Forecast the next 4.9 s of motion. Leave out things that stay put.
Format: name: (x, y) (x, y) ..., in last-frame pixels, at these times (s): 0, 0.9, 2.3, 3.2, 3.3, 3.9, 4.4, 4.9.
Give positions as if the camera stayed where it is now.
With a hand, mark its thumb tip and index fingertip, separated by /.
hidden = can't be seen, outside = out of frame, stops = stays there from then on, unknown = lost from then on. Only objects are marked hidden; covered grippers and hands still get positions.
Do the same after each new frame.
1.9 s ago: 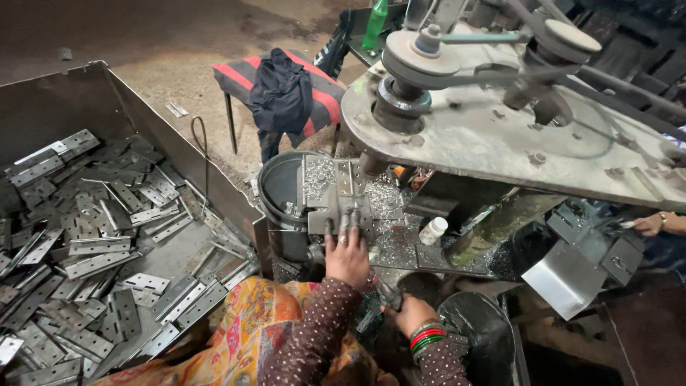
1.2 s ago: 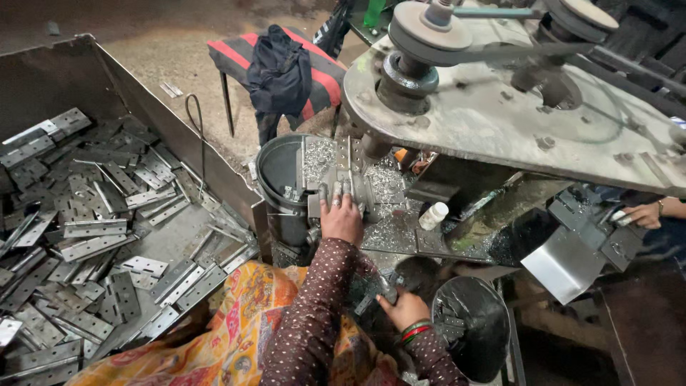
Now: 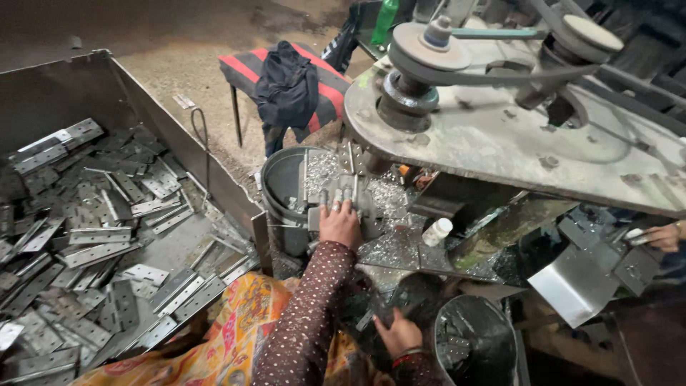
drill press lever handle: (383, 313) (392, 293) (391, 298) (388, 306) (388, 298) (383, 311) (383, 310) (383, 323)
steel hinge: (350, 191) (347, 182) (344, 209) (346, 202) (345, 199) (347, 200) (348, 189) (350, 188)
right hand: (375, 315)/(390, 311) (383, 307)/(399, 307) (381, 308)/(402, 304) (380, 309)/(394, 309) (380, 307)/(395, 306) (375, 314)/(388, 312) (375, 316)/(386, 317) (376, 322)/(390, 322)

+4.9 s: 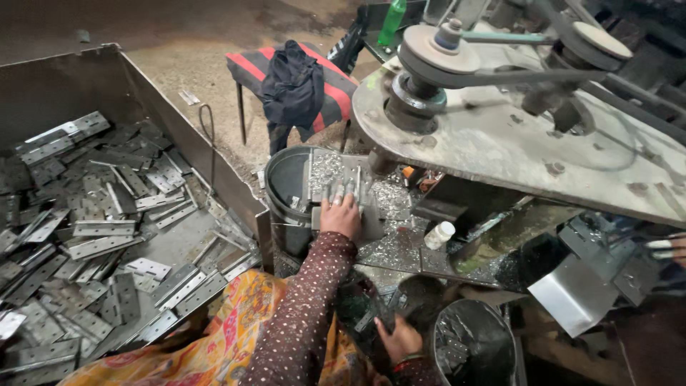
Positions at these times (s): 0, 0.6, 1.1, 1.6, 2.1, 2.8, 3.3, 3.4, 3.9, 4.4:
drill press lever handle: (386, 318) (388, 307) (406, 290) (405, 290) (402, 290) (392, 296) (393, 297) (390, 300) (393, 293) (392, 300)
steel hinge: (355, 183) (353, 168) (355, 171) (355, 171) (355, 171) (355, 171) (355, 171) (355, 171) (354, 158) (353, 153)
steel hinge: hidden hidden hidden hidden (54, 291) (334, 209) (349, 200) (351, 197) (350, 190) (353, 186)
left hand: (356, 209)/(355, 201) (357, 200)/(355, 198) (225, 259)/(223, 247) (118, 295)/(122, 278) (95, 312)/(103, 300) (344, 249)/(347, 235) (361, 232)/(353, 223) (358, 229)/(353, 220) (362, 222)/(360, 206) (356, 220)/(354, 210)
right hand: (379, 317)/(392, 318) (377, 308)/(392, 309) (401, 309)/(398, 292) (391, 301)/(402, 300) (390, 300)/(409, 302) (382, 303)/(399, 303) (384, 307)/(401, 305) (380, 308)/(396, 308) (385, 305)/(404, 306) (383, 305)/(398, 306)

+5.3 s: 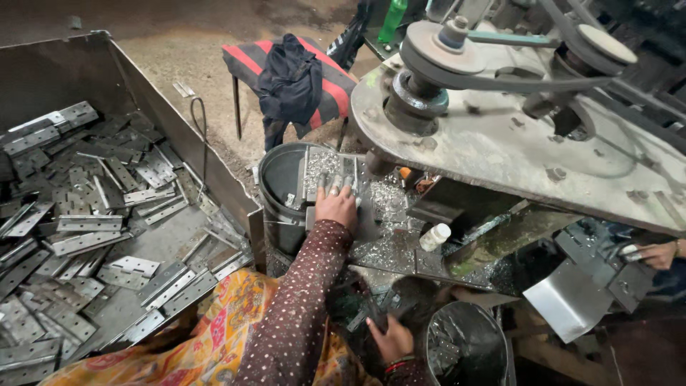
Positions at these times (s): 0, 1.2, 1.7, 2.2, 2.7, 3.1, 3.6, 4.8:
drill press lever handle: (377, 316) (388, 300) (389, 302) (386, 302) (377, 312) (379, 312) (386, 304) hidden
steel hinge: (349, 175) (337, 196) (347, 203) (348, 200) (348, 198) (351, 187) (350, 180) (356, 174)
left hand: (351, 200)/(350, 199) (349, 231)/(347, 212) (354, 236)/(351, 222) (353, 225)/(350, 218) (353, 227)/(350, 222) (355, 215)/(351, 210) (352, 214)/(349, 206) (184, 256)/(180, 249)
right hand: (368, 320)/(380, 319) (377, 306)/(397, 308) (379, 309)/(395, 312) (377, 307)/(391, 309) (369, 315)/(387, 312) (370, 316)/(382, 315) (377, 311)/(389, 314) unknown

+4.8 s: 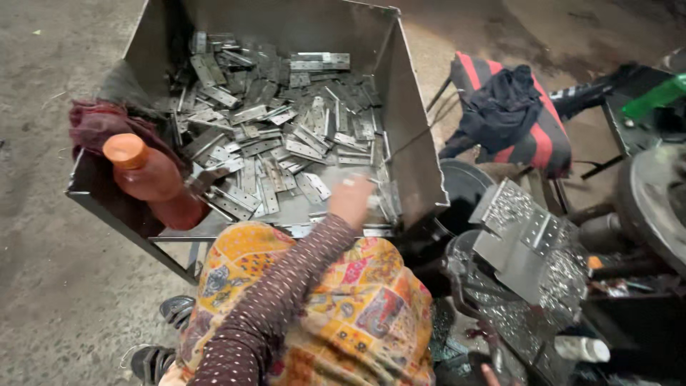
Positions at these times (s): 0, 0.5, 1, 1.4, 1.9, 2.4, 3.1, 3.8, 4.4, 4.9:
drill press lever handle: hidden hidden hidden (490, 366) (500, 369) (490, 369) (470, 370) stops
steel hinge: (539, 231) (539, 231) (539, 231) (539, 231) (539, 231) (539, 231) (551, 216) (555, 208) (560, 207) hidden
steel hinge: hidden (262, 169) (283, 174) (439, 234) (522, 264) (530, 252) (534, 246) (543, 239) (547, 237) (547, 227)
left hand: (368, 202)/(369, 195) (281, 180)/(270, 168) (296, 181)/(290, 170) (419, 253)/(434, 233) (516, 300)/(517, 285) (522, 280)/(523, 264) (516, 282)/(519, 266) (523, 271)/(520, 267) (524, 266)/(523, 262) (533, 253)/(529, 252)

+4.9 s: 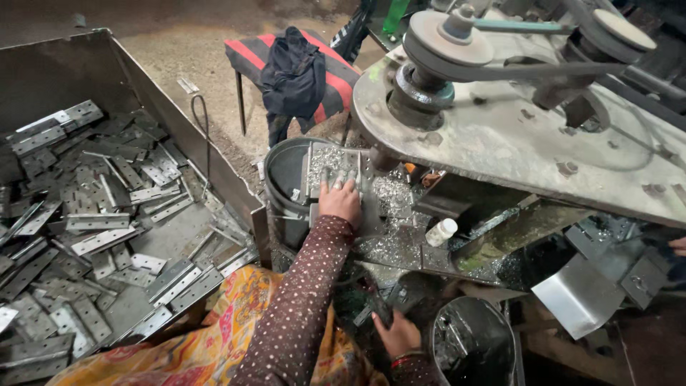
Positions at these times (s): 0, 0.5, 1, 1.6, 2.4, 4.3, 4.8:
drill press lever handle: (383, 312) (394, 297) (392, 297) (393, 297) (391, 299) hidden hidden
steel hinge: (353, 168) (353, 219) (353, 203) (355, 206) (356, 193) (349, 173) (349, 173)
left hand: (356, 195)/(355, 195) (362, 255)/(363, 227) (372, 219)/(367, 209) (365, 233)/(359, 217) (357, 219)/(356, 211) (243, 247)/(243, 237) (98, 267)/(87, 264)
right hand: (374, 312)/(387, 312) (382, 306)/(401, 305) (381, 305)/(398, 307) (385, 307)/(399, 305) (382, 310)/(397, 311) unknown

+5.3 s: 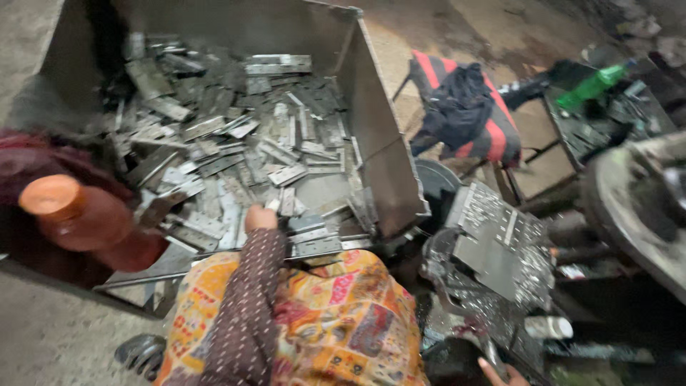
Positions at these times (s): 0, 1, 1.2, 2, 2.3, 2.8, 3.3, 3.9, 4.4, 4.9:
drill press lever handle: (493, 358) (478, 363) (478, 361) (481, 362) (479, 362) (478, 365) (475, 363) (457, 365) (453, 362) (447, 368)
steel hinge: (509, 227) (509, 227) (509, 227) (509, 227) (509, 227) (509, 227) (509, 227) (511, 222) (515, 210) (522, 214)
steel hinge: (252, 198) (452, 253) (475, 261) (486, 262) (494, 270) (488, 271) (489, 249) (493, 250) (497, 242) (503, 245)
left hand: (266, 207)/(262, 209) (450, 294)/(447, 258) (484, 298)/(483, 272) (479, 297)/(492, 273) (494, 308)/(514, 291) (472, 308)/(473, 285) (481, 284)/(480, 272) (485, 281)/(484, 269) (487, 276)/(483, 271) (489, 277)/(488, 270)
right hand: (478, 356)/(490, 365) (469, 362)/(484, 367) (468, 361)/(482, 369) (471, 362)/(484, 369) (469, 362)/(483, 370) (469, 363)/(484, 366) (466, 364)/(479, 368) (451, 365)/(456, 371) (446, 361)/(456, 372) (441, 362)/(455, 366)

